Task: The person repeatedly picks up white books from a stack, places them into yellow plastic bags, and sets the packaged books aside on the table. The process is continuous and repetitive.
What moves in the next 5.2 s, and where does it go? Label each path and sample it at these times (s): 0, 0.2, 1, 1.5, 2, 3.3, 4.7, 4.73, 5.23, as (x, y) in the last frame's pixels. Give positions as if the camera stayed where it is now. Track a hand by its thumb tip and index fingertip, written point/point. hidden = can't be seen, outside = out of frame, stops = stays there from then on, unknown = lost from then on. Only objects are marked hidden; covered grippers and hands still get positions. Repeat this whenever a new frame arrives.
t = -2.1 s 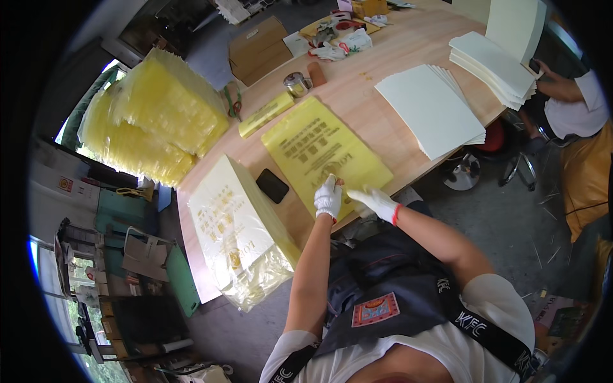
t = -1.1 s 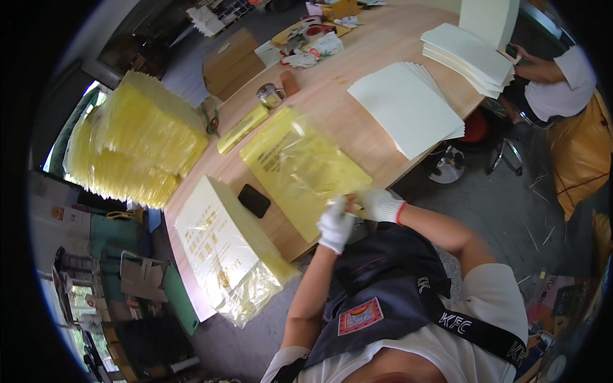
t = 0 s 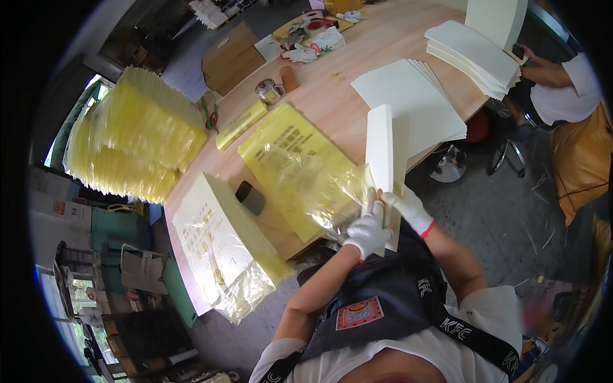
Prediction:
yellow printed plastic bag: (311, 187) (303, 180) (315, 181) (320, 203) (336, 233) (214, 250) (211, 244) stops
white paper booklet: (385, 172) (378, 178) (336, 199) (329, 223) (328, 230) (205, 239) stops
yellow printed plastic bag: hidden hidden (290, 164) (290, 164) (290, 164) (290, 164) (290, 164) (290, 164) (302, 165)
left hand: (390, 231)/(376, 195) (357, 216)/(351, 186) (383, 225)/(398, 206) (339, 260)/(338, 256) (343, 310)/(337, 312) (213, 290)/(204, 285) (329, 203)/(325, 202) (327, 202)/(323, 201) (270, 168)/(265, 158)
right hand: (384, 195)/(383, 183) (391, 197)/(401, 197) (341, 207)/(332, 191) (381, 214)/(388, 209) (407, 280)/(414, 277) (246, 240)/(254, 221) (350, 259)/(347, 253) (349, 253)/(346, 249) (336, 188)/(347, 191)

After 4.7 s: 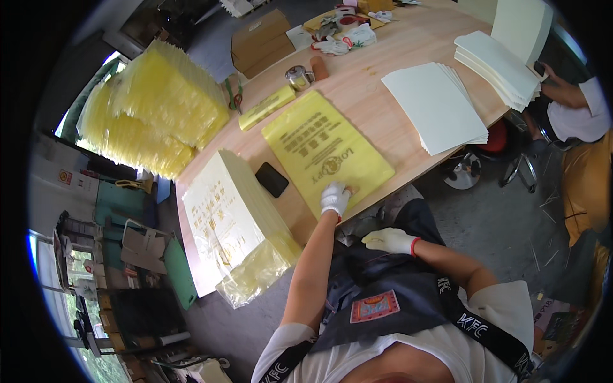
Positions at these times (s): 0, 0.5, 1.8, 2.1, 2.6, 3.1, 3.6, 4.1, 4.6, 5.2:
yellow printed plastic bag: (326, 153) (330, 151) (343, 154) (326, 153) (318, 163) (301, 157) (333, 168) (350, 192) (352, 207) (343, 189)
white paper booklet: (433, 107) (433, 107) (433, 128) (417, 167) (411, 164) (371, 192) (367, 185) (358, 210) (351, 203) (339, 178)
left hand: (348, 192)/(344, 191) (298, 150)/(294, 140) (392, 172)/(396, 169) (383, 180)/(383, 170) (370, 187)/(366, 161) (376, 240)/(378, 221) (372, 208)/(378, 201) (334, 253)/(330, 253) (347, 278)/(346, 276) (331, 236)/(334, 236)
right hand: (366, 244)/(363, 240) (359, 179)/(368, 183) (424, 170)/(427, 165) (437, 178)/(433, 171) (419, 189)/(424, 184) (386, 191)/(382, 187) (370, 212)/(369, 200) (406, 215)/(412, 211) (410, 256)/(416, 252) (393, 207)/(390, 207)

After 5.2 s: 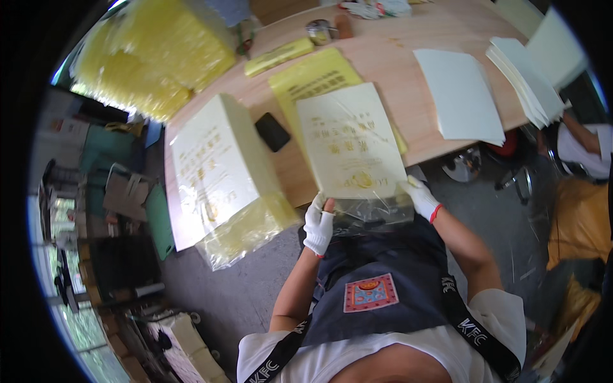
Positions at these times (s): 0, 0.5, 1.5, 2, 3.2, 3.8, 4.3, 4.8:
yellow printed plastic bag: (352, 155) (208, 180) (217, 170) stops
white paper booklet: (350, 142) (204, 168) (213, 159) stops
yellow printed plastic bag: (316, 84) (316, 84) (344, 111) (346, 117) (357, 113) (343, 110) (346, 132) (346, 126)
white paper booklet: (458, 96) (458, 96) (458, 96) (458, 96) (458, 92) (404, 154) (407, 142) (377, 166)
left hand: (329, 203)/(332, 203) (187, 237)/(192, 236) (354, 153)/(353, 151) (338, 111)/(339, 101) (398, 146)/(400, 143) (387, 165)/(387, 151) (343, 127)/(346, 105) (381, 220)/(391, 213)
right hand: (398, 184)/(394, 184) (249, 188)/(263, 180) (366, 189)/(365, 192) (381, 153)/(388, 162) (455, 132)/(456, 128) (443, 161)/(439, 155) (432, 180)/(437, 173) (395, 168)/(386, 160)

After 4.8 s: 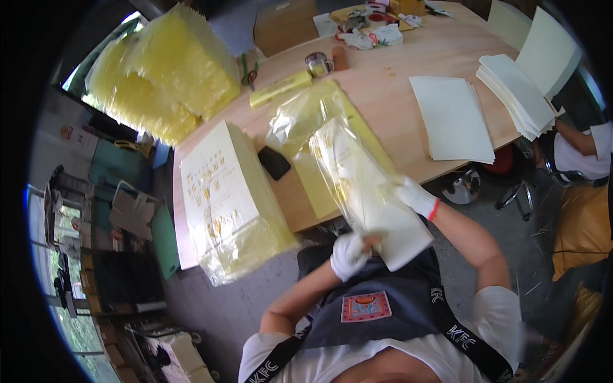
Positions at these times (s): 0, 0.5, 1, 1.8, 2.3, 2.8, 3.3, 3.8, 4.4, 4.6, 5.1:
yellow printed plastic bag: (330, 158) (334, 169) (345, 200) (354, 191) (230, 192) (215, 199) stops
white paper booklet: (369, 193) (354, 190) (351, 215) (350, 176) (225, 179) (212, 188) stops
yellow printed plastic bag: hidden (300, 126) (300, 126) (300, 126) (300, 126) (300, 126) (300, 126) (336, 148) (381, 156) (387, 153) (388, 143)
left hand: (369, 242)/(378, 235) (365, 213)/(367, 210) (323, 267)/(317, 265) (315, 265)/(315, 265) (213, 254)/(214, 252) (272, 262)/(276, 262) (352, 187)/(348, 185) (311, 149)/(313, 146) (398, 212)/(417, 200) (390, 210)/(397, 202) (378, 186)/(382, 180)
right hand: (382, 193)/(375, 186) (374, 225)/(374, 212) (403, 240)/(410, 237) (419, 235)/(423, 234) (292, 212)/(296, 222) (305, 260)/(317, 262) (354, 247)/(360, 252) (346, 169)/(352, 173) (345, 180)/(345, 165) (353, 180)/(350, 161) (437, 155)/(437, 146)

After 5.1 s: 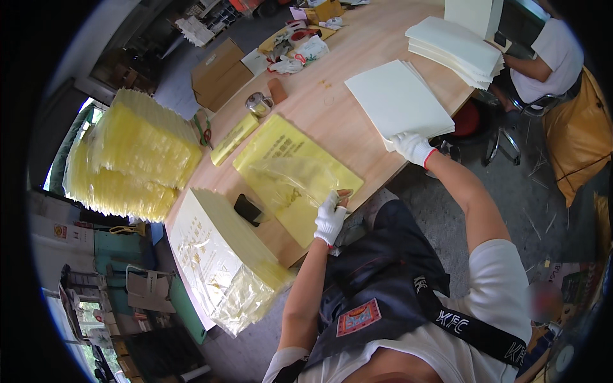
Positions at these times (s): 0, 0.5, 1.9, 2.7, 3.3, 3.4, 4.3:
yellow printed plastic bag: (297, 180) (300, 182) (275, 187) (312, 205) (338, 235) (333, 228) (215, 250)
white paper booklet: (398, 101) (377, 181) (329, 205) (323, 219) (331, 231) (326, 224) (206, 241)
left hand: (349, 199)/(350, 192) (345, 209)/(341, 195) (346, 233)/(350, 222) (359, 249)/(359, 243) (346, 310)/(340, 310) (336, 295)/(330, 296) (200, 317)/(200, 311)
right hand: (400, 145)/(396, 137) (403, 180)/(401, 177) (345, 208)/(341, 201) (373, 231)/(372, 214) (405, 271)/(413, 267) (395, 257)/(403, 253) (269, 250)/(271, 254)

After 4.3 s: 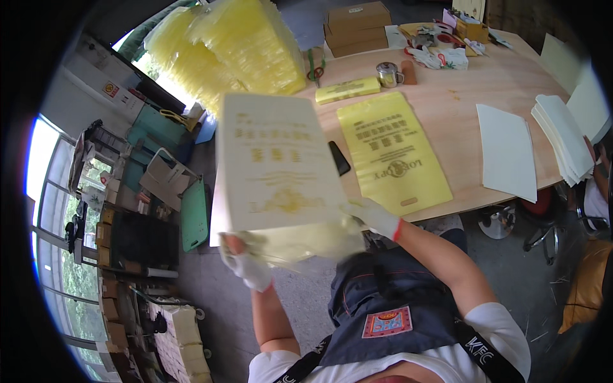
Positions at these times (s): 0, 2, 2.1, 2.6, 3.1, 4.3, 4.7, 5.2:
yellow printed plastic bag: (393, 153) (393, 153) (393, 153) (393, 153) (393, 153) (393, 153) (393, 153) (430, 154)
left hand: (235, 236)/(239, 230) (380, 242)/(384, 240) (378, 243)/(382, 241) (380, 242)/(384, 241) (381, 242)/(386, 240) (412, 220)/(411, 220) (405, 203)/(400, 201) (396, 181)/(395, 179)
right hand: (343, 207)/(339, 212) (404, 248)/(397, 249) (402, 248)/(395, 250) unknown

